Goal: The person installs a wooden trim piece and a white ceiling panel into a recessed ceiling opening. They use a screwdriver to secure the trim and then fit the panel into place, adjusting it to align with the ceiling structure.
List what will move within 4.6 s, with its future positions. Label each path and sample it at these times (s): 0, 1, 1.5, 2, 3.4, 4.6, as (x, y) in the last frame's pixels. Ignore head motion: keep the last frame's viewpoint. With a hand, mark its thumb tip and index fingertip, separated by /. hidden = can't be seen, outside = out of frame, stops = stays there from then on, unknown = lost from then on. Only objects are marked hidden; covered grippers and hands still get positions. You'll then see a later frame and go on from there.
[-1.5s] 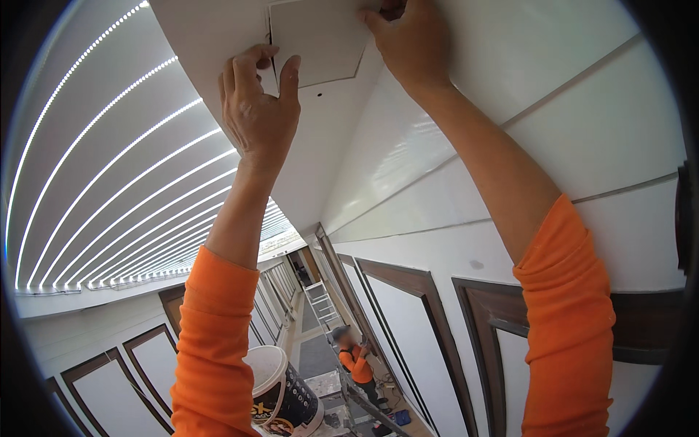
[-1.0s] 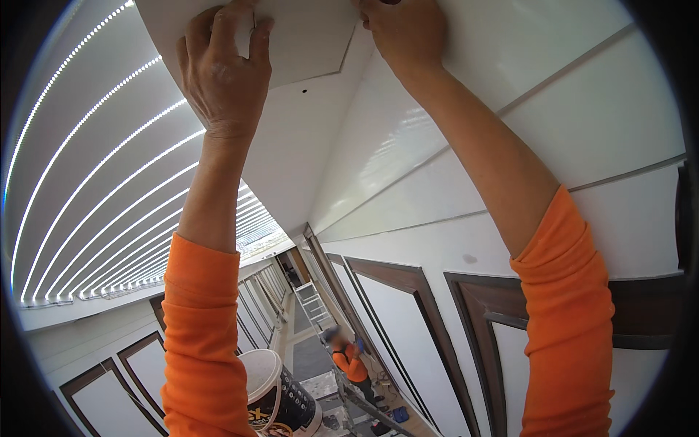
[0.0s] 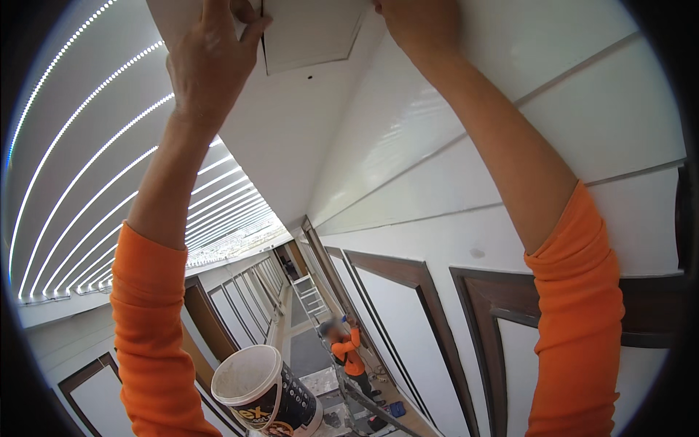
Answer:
white square ceiling panel: (312, 26) (352, 55) (119, 327) (104, 390) (190, 431) (158, 330)
red utility knife: hidden hidden hidden (260, 406) hidden (231, 253)
left hand: (265, 23)/(249, 7) (324, 90)/(304, 63) (120, 241)/(114, 221) (96, 392)/(95, 382) (172, 424)/(187, 430) (145, 352)/(145, 345)
right hand: outside (422, 35)/(426, 21) (257, 219)/(260, 208) (272, 365)/(275, 366) (285, 413)/(287, 413) (245, 273)/(251, 265)

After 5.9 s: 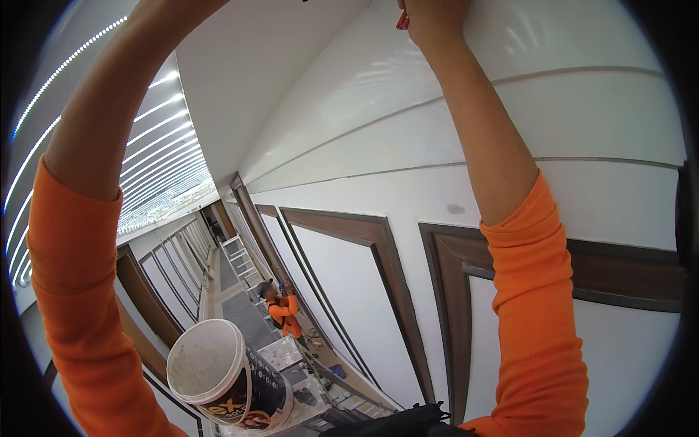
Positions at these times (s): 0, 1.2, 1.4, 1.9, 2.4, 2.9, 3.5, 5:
red utility knife: (404, 17) outside outside outside outside outside outside outside

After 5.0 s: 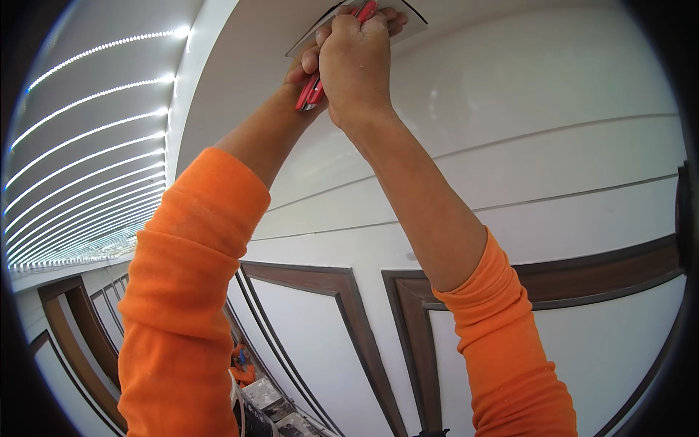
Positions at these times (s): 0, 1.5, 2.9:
white square ceiling panel: (349, 24) (364, 50) (237, 84)
red utility knife: (341, 46) (418, 31) (435, 50)
left hand: (349, 28)/(372, 11) (346, 56)/(369, 16) (235, 9)/(231, 28)
right hand: (335, 9)/(327, 18) (384, 26)/(405, 22) (410, 3)/(413, 12)

